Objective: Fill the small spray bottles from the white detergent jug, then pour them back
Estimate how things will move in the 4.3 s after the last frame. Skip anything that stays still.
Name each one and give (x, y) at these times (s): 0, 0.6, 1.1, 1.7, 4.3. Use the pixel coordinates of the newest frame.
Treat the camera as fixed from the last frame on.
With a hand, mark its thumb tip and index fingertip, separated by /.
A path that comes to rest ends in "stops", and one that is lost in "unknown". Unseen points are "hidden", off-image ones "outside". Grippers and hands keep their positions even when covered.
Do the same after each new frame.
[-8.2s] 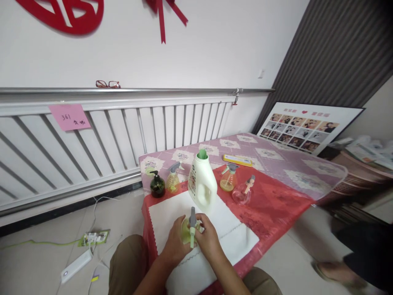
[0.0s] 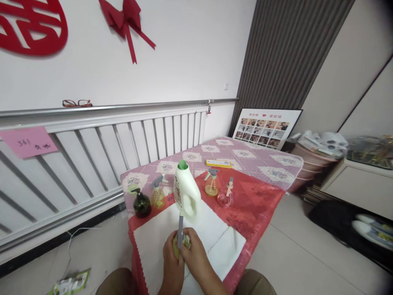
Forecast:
yellow-green translucent spray bottle: (181, 246) (180, 249) (188, 272) (196, 251) (244, 209)
grey and green trigger spray head: (181, 231) (180, 229) (189, 227) (212, 236) (249, 197)
left hand: (179, 246)/(174, 233) (180, 256)/(173, 233) (186, 292)/(190, 246) (198, 261)/(183, 240) (169, 249)/(174, 240)
right hand: (181, 243)/(181, 237) (179, 245)/(179, 236) (190, 246)/(183, 242) (195, 263)/(203, 236) unknown

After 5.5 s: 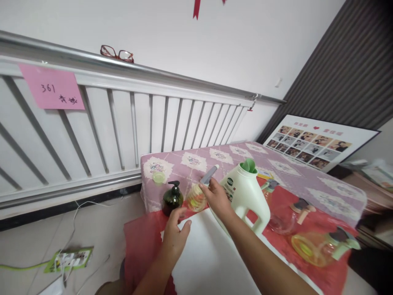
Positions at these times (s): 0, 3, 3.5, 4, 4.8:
yellow translucent spray bottle: (196, 197) (165, 212) (156, 207) (168, 213) (206, 258)
grey trigger spray head: (209, 175) (244, 227) (193, 214) (190, 211) (190, 211)
left hand: (188, 222)/(187, 210) (174, 219)/(159, 201) (166, 212)/(147, 199) (177, 221)/(160, 203) (218, 286)/(198, 245)
right hand: (199, 185)/(199, 183) (227, 220)/(227, 208) (194, 207)/(188, 207) (210, 226)/(202, 215) unknown

